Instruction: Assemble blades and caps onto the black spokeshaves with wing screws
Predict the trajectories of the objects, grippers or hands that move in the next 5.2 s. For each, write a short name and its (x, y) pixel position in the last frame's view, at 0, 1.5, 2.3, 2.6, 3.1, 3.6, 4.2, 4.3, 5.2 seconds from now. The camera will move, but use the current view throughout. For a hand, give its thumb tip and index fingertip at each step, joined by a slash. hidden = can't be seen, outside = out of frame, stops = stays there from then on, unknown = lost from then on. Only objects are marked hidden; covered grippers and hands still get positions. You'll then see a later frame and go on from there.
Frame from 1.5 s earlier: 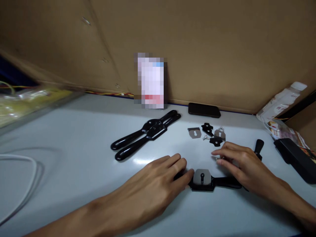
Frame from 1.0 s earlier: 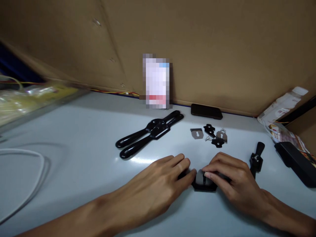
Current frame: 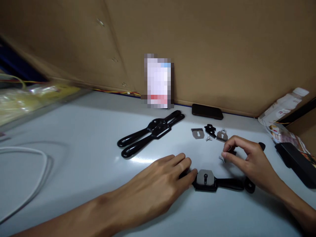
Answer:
black blade cap: (229, 153) (206, 181) stops
silver wing screw: (222, 159) (222, 159) (207, 174) (204, 174) (200, 174) (205, 173) stops
right hand: (224, 151)/(225, 155) (229, 149)/(231, 154) (211, 172)/(207, 177) (207, 172)/(202, 178) (210, 173)/(201, 180) (206, 173)/(206, 177) (206, 170)/(212, 178) (208, 169)/(212, 179) (206, 172)/(216, 186)

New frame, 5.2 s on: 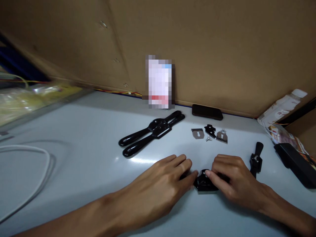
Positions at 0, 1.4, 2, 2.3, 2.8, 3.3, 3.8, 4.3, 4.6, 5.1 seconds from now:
left hand: (188, 178)/(194, 181) (190, 178)/(194, 180) (190, 178)/(197, 176) (190, 179)/(196, 176) (189, 178)/(196, 177) (188, 176)/(195, 174) (187, 177)/(197, 173) (187, 176)/(194, 177) (188, 180)/(196, 180) (194, 188)/(195, 188)
right hand: (206, 172)/(215, 185) (207, 179)/(205, 184) (214, 170)/(218, 183) (211, 168)/(209, 180) (211, 170)/(213, 183) (211, 169)/(207, 176) (211, 170)/(213, 182) (209, 175)/(211, 183) (206, 175)/(209, 182) (206, 173)/(208, 180)

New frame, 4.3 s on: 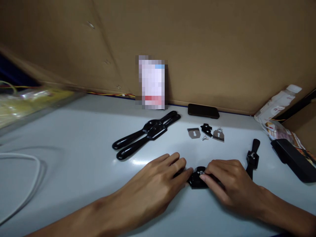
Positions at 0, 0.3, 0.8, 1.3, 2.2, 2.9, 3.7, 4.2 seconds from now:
black spokeshave body: (200, 180) (199, 181) (201, 180) (234, 147) stops
black spokeshave body: (157, 132) (157, 132) (157, 132) (158, 131) (186, 170) (191, 175) (199, 181) (199, 181)
slotted steel blade: (218, 135) (218, 135) (218, 135) (218, 135) (220, 138) (213, 148) (198, 175) (198, 177)
left hand: (183, 176)/(190, 176) (184, 180)/(192, 179) (190, 188)/(191, 188) (163, 142)/(161, 143) (183, 173)/(189, 162) unknown
right hand: (204, 174)/(207, 182) (201, 175)/(205, 181) (202, 172)/(205, 179) (231, 135)/(231, 139) (222, 141)/(225, 137) (219, 146)/(215, 146) (202, 168)/(199, 176) (212, 155)/(204, 155)

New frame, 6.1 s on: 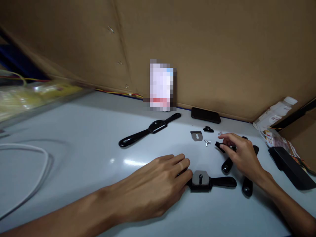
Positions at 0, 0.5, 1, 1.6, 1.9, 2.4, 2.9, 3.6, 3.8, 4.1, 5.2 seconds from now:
black spokeshave body: (200, 183) (201, 183) (201, 183) (202, 183) (202, 183) (201, 182) (201, 182) (203, 188) (205, 188) (205, 188) (203, 186)
black blade cap: (220, 146) (201, 180) stops
silver wing screw: (207, 142) (207, 142) (207, 142) (209, 164) (201, 172) (198, 173) (197, 173) (202, 178) (204, 175) (203, 180) (202, 179)
left hand: (183, 181)/(182, 187) (182, 180)/(185, 185) (181, 182)/(181, 187) (182, 180)/(181, 188) (181, 179)/(183, 186) (176, 178)/(180, 187) (179, 180)/(184, 186) (181, 187)/(182, 196) (181, 187)/(184, 194) (180, 187)/(183, 194) (182, 184)/(186, 191)
right hand: (222, 145)/(218, 141) (205, 173)/(196, 179) (217, 147)/(205, 140) (215, 162)/(205, 163) (210, 172)/(198, 176) (212, 175)/(195, 175) (200, 171)/(194, 176) (206, 174)/(207, 187) (204, 169)/(203, 177) (202, 175)/(204, 182) (204, 177)/(204, 185)

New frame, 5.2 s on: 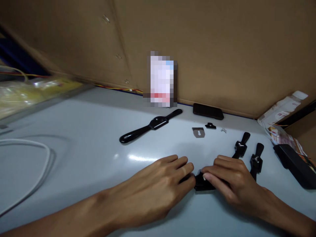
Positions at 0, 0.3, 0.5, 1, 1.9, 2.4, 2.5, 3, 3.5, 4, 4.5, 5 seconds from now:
black spokeshave body: (205, 184) (205, 183) (204, 183) (205, 181) (204, 181) (204, 181) (203, 181) (204, 182) (202, 183) (211, 167) (231, 162) (243, 157)
black spokeshave body: (159, 122) (159, 122) (159, 122) (159, 122) (159, 122) (159, 122) (159, 122) (159, 122) (159, 122) (159, 123) (170, 130) (199, 169)
assembled black spokeshave: (256, 163) (256, 163) (256, 163) (256, 163) (256, 163) (256, 163) (256, 163) (256, 163) (256, 163) (256, 163) (261, 167) (262, 165)
left hand: (184, 181)/(187, 189) (183, 182)/(186, 189) (183, 182)/(186, 189) (186, 180)/(192, 182) (187, 181)/(195, 179) (184, 180)/(191, 183) (184, 180)/(189, 185) (183, 179)/(188, 184) (170, 181)/(185, 184) (170, 137)/(174, 133) (158, 138)/(170, 129) (177, 172)/(200, 164)
right hand: (206, 175)/(206, 183) (207, 175)/(208, 183) (204, 180)/(203, 184) (216, 172)/(213, 177) (220, 181)/(206, 176) (221, 186)/(210, 190) (219, 181)/(210, 186) (211, 177)/(200, 170) (204, 177)/(206, 179) (216, 164)/(214, 169) (243, 159)/(237, 163) (239, 138)/(235, 134)

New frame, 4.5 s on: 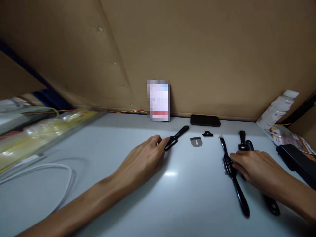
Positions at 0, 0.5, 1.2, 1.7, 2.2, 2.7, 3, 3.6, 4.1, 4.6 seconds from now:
black spokeshave body: (229, 167) (239, 161) (240, 165) stops
black spokeshave body: (169, 142) (196, 178) (197, 179) stops
slotted steel blade: (196, 142) (196, 142) (196, 149) (206, 156) (206, 156) (206, 156) (206, 156) (211, 161) (213, 155) (216, 164)
black blade cap: (207, 134) (207, 134) (205, 140) (216, 147) (216, 147) (216, 147) (216, 147) hidden hidden hidden
left hand: (157, 151)/(169, 141) (174, 182)/(196, 172) (170, 186)/(195, 174) (168, 187)/(196, 173) (169, 186)/(196, 173) (169, 186)/(196, 173) (168, 186)/(195, 173) (176, 179)/(193, 172) (179, 178)/(191, 176) (179, 178)/(190, 178)
right hand: (241, 163)/(236, 168) (235, 142)/(231, 138) (202, 162)/(198, 150) (220, 145)/(217, 142) (222, 141)/(218, 135) (223, 144)/(218, 138) (223, 144)/(220, 141) (212, 167)/(207, 156) (219, 155)/(207, 150) (213, 169)/(215, 159)

